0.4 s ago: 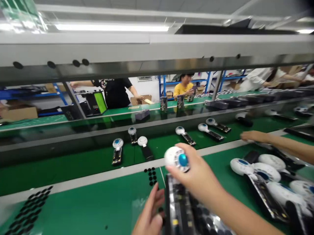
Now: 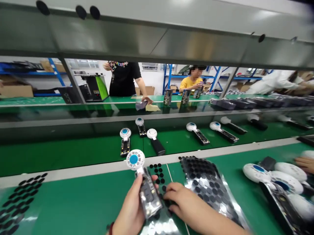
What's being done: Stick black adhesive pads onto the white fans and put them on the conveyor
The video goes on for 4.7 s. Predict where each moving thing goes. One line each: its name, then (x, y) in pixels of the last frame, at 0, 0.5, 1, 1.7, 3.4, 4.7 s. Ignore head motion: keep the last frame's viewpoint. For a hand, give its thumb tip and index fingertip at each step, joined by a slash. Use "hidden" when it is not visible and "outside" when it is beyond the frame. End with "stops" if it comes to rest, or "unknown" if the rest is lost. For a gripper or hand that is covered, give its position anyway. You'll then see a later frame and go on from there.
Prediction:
white fan with blue hub and black handle: (144, 183) (149, 179) (151, 175) (152, 175) (150, 135) (162, 136)
white fan with blue hub and black handle: hidden hidden hidden hidden (263, 181) (151, 193)
left hand: (143, 175)/(153, 177) (146, 173)/(154, 180) (147, 175)/(150, 173) (147, 177)/(150, 175) (151, 135)/(149, 131) (143, 177)/(153, 183)
right hand: (173, 202)/(164, 198) (170, 200)/(167, 204) (160, 184)/(155, 186) (157, 185)/(151, 190) (268, 195)/(263, 178) (168, 194)/(166, 198)

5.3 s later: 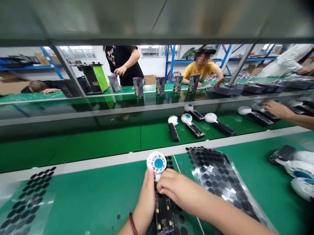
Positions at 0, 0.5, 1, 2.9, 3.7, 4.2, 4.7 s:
white fan with blue hub and black handle: (160, 189) (160, 191) (159, 190) (207, 120) stops
white fan with blue hub and black handle: hidden hidden hidden (155, 177) (161, 195) (161, 198) (161, 199)
left hand: (149, 168)/(159, 167) (151, 167)/(160, 167) (150, 168)/(160, 168) (154, 161)/(164, 174) (158, 171)/(161, 171) (158, 170)/(160, 166) (159, 170)/(161, 167)
right hand: (160, 191)/(159, 197) (160, 191)/(160, 196) (162, 188)/(160, 191) (190, 195)/(179, 185) (176, 198)/(172, 202) (165, 197)/(158, 205) (165, 197)/(161, 204)

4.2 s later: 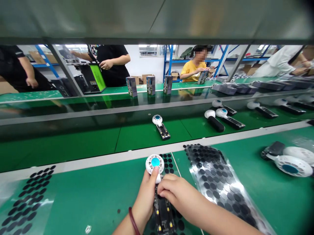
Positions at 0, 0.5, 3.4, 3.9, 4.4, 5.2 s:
white fan with blue hub and black handle: (159, 191) (160, 192) (176, 129) stops
white fan with blue hub and black handle: hidden hidden (188, 191) (170, 178) (158, 170) (158, 180)
left hand: (156, 166)/(159, 163) (157, 166)/(159, 164) (189, 204)/(178, 184) unknown
right hand: (163, 191)/(157, 198) (163, 191)/(159, 197) (210, 191)/(199, 156) unknown

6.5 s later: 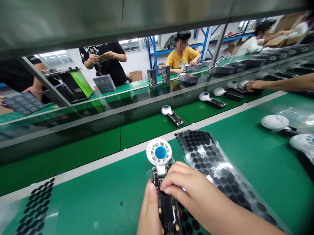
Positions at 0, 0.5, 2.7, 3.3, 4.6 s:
white fan with blue hub and black handle: (164, 183) (162, 184) (166, 115) stops
white fan with blue hub and black handle: (306, 154) (306, 154) (152, 177) (162, 191) (164, 198)
left hand: (153, 185)/(156, 177) (153, 182)/(159, 175) (148, 168)/(164, 172) (149, 179)/(157, 186) (148, 182)/(157, 186)
right hand: (168, 185)/(163, 196) (168, 184)/(168, 194) (189, 207)/(176, 190) (188, 207)/(184, 216) (159, 200)/(155, 208)

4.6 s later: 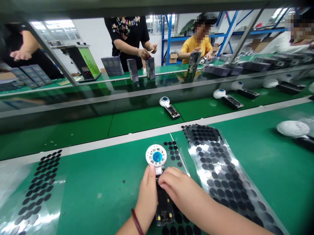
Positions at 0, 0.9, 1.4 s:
white fan with blue hub and black handle: (160, 183) (147, 127) (143, 111)
white fan with black handle: (301, 135) (301, 135) (295, 130)
right hand: (164, 182)/(159, 188) (275, 136)/(281, 126) (307, 133)/(290, 138)

